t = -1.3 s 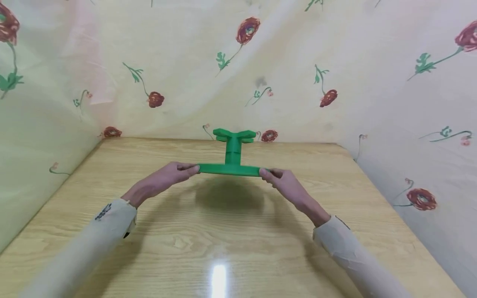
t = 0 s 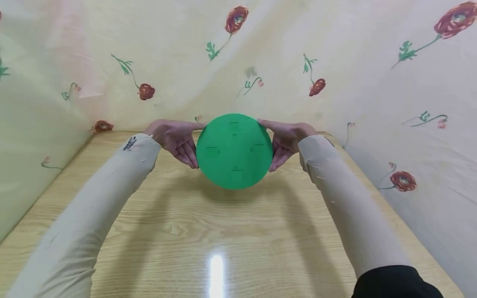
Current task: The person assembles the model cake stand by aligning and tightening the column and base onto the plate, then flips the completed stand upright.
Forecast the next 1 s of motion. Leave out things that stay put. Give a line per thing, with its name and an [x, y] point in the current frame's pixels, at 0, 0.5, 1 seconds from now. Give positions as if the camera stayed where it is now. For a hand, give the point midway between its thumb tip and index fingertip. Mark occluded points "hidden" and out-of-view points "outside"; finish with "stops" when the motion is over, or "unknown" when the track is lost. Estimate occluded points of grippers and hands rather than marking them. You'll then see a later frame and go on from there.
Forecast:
green model cake stand: [234, 152] [232, 162] hidden

